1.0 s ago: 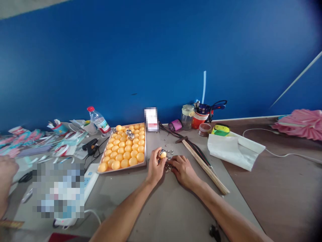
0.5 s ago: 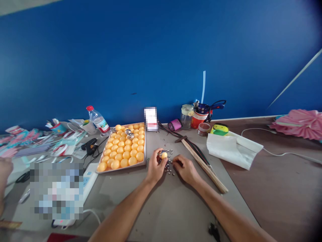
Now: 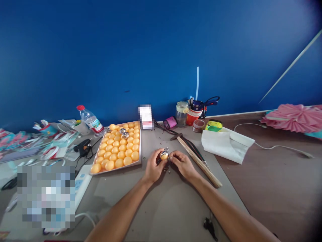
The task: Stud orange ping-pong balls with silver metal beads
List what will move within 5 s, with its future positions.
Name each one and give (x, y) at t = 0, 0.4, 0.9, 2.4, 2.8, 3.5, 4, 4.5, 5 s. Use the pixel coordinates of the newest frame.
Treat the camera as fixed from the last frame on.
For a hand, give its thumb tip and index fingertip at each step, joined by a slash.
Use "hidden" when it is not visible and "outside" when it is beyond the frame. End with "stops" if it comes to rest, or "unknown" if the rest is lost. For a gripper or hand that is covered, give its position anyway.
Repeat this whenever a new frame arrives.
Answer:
right hand: (170, 158)/(170, 159) (169, 157)/(171, 159) (170, 158)/(171, 160) (173, 157)/(172, 158) (171, 157)/(171, 156) (170, 160)/(171, 160) (172, 156)/(173, 158) (169, 164)/(165, 160) (167, 164)/(166, 167)

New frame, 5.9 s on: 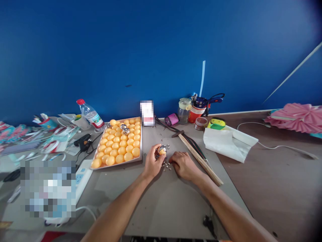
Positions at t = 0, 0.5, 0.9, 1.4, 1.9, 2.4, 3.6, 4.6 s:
left hand: (164, 154)/(161, 145) (164, 154)/(161, 146) (165, 154)/(161, 146) (166, 155)/(163, 146) (168, 157)/(165, 148) (168, 158)/(166, 150) (164, 154)/(162, 145) (166, 155)/(164, 146)
right hand: (175, 164)/(170, 164) (177, 163)/(174, 164) (175, 156)/(174, 158) (172, 155)/(172, 153) (170, 156)/(172, 158) (171, 156)/(174, 158) (172, 164)/(168, 167) (172, 156)/(171, 155)

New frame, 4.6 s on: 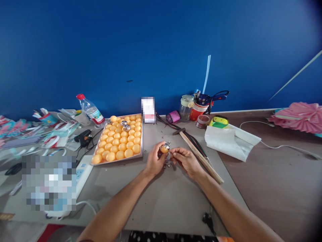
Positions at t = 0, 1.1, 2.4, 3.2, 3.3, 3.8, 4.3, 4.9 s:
right hand: (173, 153)/(172, 152) (172, 154)/(175, 155) (168, 166)/(166, 168) (173, 154)/(174, 152) (173, 154)/(174, 153) (172, 154)/(173, 155) (171, 154)/(175, 154) (171, 161)/(166, 159)

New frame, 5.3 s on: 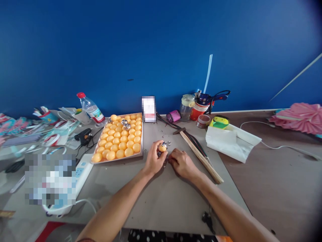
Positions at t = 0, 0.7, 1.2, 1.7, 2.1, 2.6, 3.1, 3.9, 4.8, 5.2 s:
orange ping-pong ball with silver beads: (163, 147) (163, 148) (167, 149) (168, 150) (168, 152) (163, 148) (164, 148) (164, 148) (168, 150) (168, 149)
left hand: (165, 151)/(163, 142) (166, 151)/(164, 143) (169, 154)/(165, 144) (170, 155)/(166, 146) (171, 156)/(168, 147) (165, 151)/(163, 141) (166, 152)/(165, 143) (167, 153)/(165, 142) (169, 154)/(167, 144) (169, 155)/(167, 145)
right hand: (172, 159)/(170, 161) (174, 151)/(174, 153) (172, 153)/(173, 154) (172, 154)/(173, 154) (172, 154)/(175, 154) (174, 157)/(170, 156) (174, 159)/(172, 160) (172, 154)/(171, 153) stops

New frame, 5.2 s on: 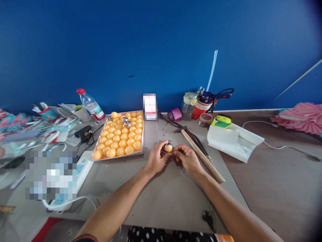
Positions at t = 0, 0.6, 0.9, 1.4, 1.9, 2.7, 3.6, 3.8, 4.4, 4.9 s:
right hand: (174, 152)/(175, 152) (173, 152)/(175, 153) (173, 152)/(176, 153) (176, 151)/(174, 150) (167, 163)/(166, 162) (174, 151)/(175, 153) (173, 153)/(174, 153) stops

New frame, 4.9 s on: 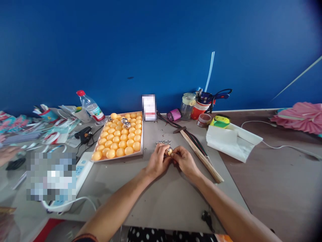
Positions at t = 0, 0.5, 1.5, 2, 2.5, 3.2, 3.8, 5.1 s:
orange ping-pong ball with silver beads: (169, 152) (163, 146) (165, 147) (168, 150) (168, 151) (169, 153) (163, 146) (164, 146)
left hand: (169, 156)/(170, 147) (166, 150)/(163, 141) (169, 152)/(165, 143) (170, 154)/(169, 145) (169, 156)/(171, 146) (170, 157)/(172, 148) (166, 150)/(164, 141) (167, 150)/(164, 141)
right hand: (171, 153)/(174, 155) (170, 160)/(167, 159) (174, 152)/(174, 153) (173, 153)/(173, 152) (172, 155)/(171, 155) (171, 153)/(174, 155) (166, 164)/(164, 161) (175, 149)/(174, 152)

